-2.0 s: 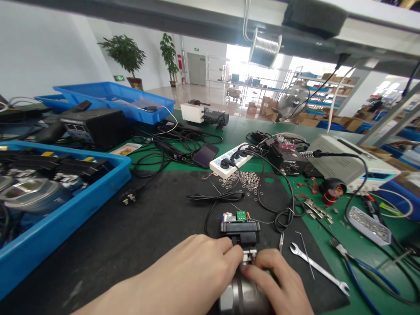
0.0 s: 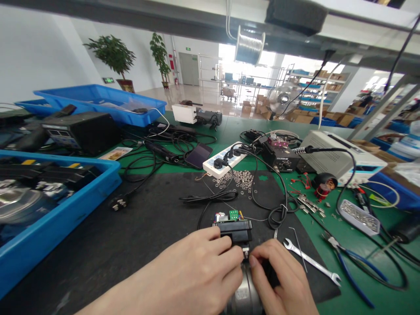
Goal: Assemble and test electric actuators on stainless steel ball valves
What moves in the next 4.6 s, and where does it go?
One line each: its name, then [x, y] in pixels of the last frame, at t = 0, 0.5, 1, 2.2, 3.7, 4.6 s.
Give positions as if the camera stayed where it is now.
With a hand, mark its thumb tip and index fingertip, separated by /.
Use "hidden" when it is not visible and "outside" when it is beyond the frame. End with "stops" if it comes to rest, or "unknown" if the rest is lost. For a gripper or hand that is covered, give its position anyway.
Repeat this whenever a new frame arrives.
left hand: [239, 277]/[233, 275] [239, 278]/[232, 278] [240, 279]/[231, 278] [234, 276]/[230, 272] [236, 271]/[226, 283] [219, 225]/[200, 226]
right hand: [258, 259]/[254, 266] [258, 259]/[253, 266] [259, 258]/[254, 267] [259, 259]/[254, 268] [257, 260]/[254, 267] [237, 292]/[257, 275]

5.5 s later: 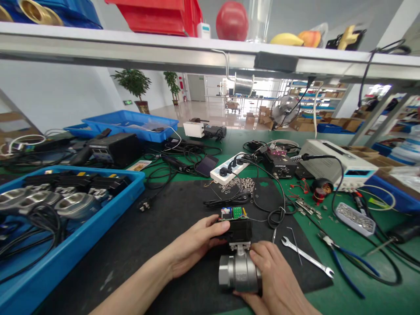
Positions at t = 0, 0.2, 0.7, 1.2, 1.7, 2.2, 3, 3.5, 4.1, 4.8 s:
steel ball valve with black actuator: [240, 252] [241, 248] [237, 245] [237, 245] [238, 244] [238, 244] [235, 246] stops
silver open-end wrench: [308, 257] [308, 257] [308, 257] [308, 257] [304, 255] [300, 252] [307, 259] [291, 257] [259, 253] [284, 238]
thin L-shaped hex key: [297, 245] [297, 245] [297, 245] [297, 245] [297, 245] [297, 245] [286, 242] [260, 253] stops
right hand: [242, 285]/[246, 256] [243, 280]/[247, 252] [238, 284]/[246, 249] [238, 285]/[245, 250] [282, 257]/[281, 244] [304, 253]/[306, 254] [319, 275]/[329, 278] unknown

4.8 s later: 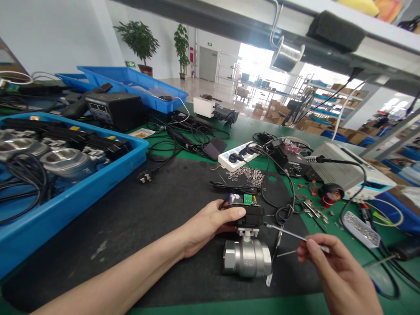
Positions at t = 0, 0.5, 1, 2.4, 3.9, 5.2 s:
steel ball valve with black actuator: [247, 238] [247, 237] [248, 236] [247, 229] [245, 231] [248, 234]
silver open-end wrench: [297, 237] [292, 244] [288, 236] [279, 227] [271, 222] [283, 226]
left hand: [245, 209]/[246, 207] [245, 208]/[248, 207] [245, 208]/[247, 207] [263, 259]/[253, 258] [256, 241]/[260, 238] [238, 228]/[240, 236]
right hand: [308, 245]/[307, 241] [296, 252]/[296, 248] [300, 243]/[296, 240] [302, 232]/[279, 232] [270, 225]/[279, 235] [278, 218]/[276, 214]

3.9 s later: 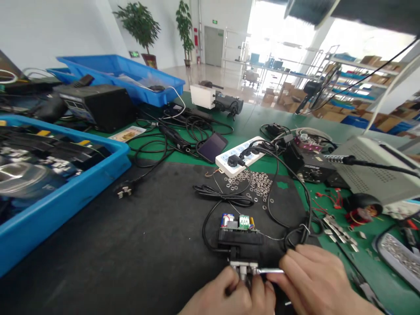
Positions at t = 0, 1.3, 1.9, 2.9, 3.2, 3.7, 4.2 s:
steel ball valve with black actuator: [243, 270] [244, 293] [243, 313] [242, 287] [250, 294] [244, 275] [243, 275]
silver open-end wrench: [279, 271] outside hidden hidden hidden outside outside
left hand: [257, 290]/[264, 284] [230, 281]/[233, 294] outside/[238, 299] outside/[251, 300] outside/[257, 292] outside/[250, 280] outside/[252, 283]
right hand: [279, 270]/[290, 287] outside outside/[202, 313] [215, 309]/[214, 306] [194, 301]/[186, 305] [260, 312]/outside outside

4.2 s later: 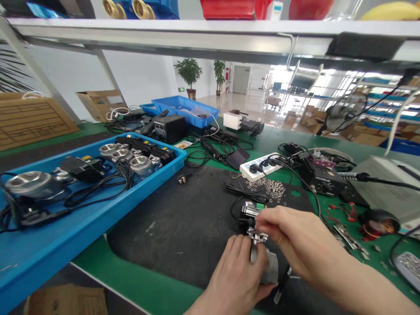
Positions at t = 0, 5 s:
steel ball valve with black actuator: [257, 242] [238, 245]
silver open-end wrench: [262, 234] outside
left hand: [270, 283]/[263, 246] [238, 282]/[248, 258]
right hand: [265, 228]/[255, 224] [277, 205]/[280, 201]

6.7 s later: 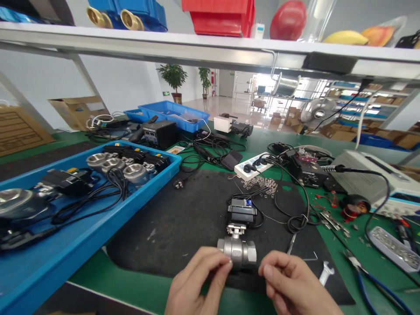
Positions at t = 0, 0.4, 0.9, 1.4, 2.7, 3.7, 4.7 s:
left hand: [223, 259]/[229, 258] [225, 233]/[229, 236] [227, 233]/[228, 234] [228, 239]/[234, 237] [207, 237]/[219, 229] [204, 232]/[213, 224] [241, 276]/[246, 275]
right hand: [261, 268]/[259, 280] [270, 255]/[259, 252] [245, 238]/[238, 241] [246, 239]/[243, 239] [272, 201]/[271, 200] [273, 190]/[277, 187] [239, 277]/[242, 278]

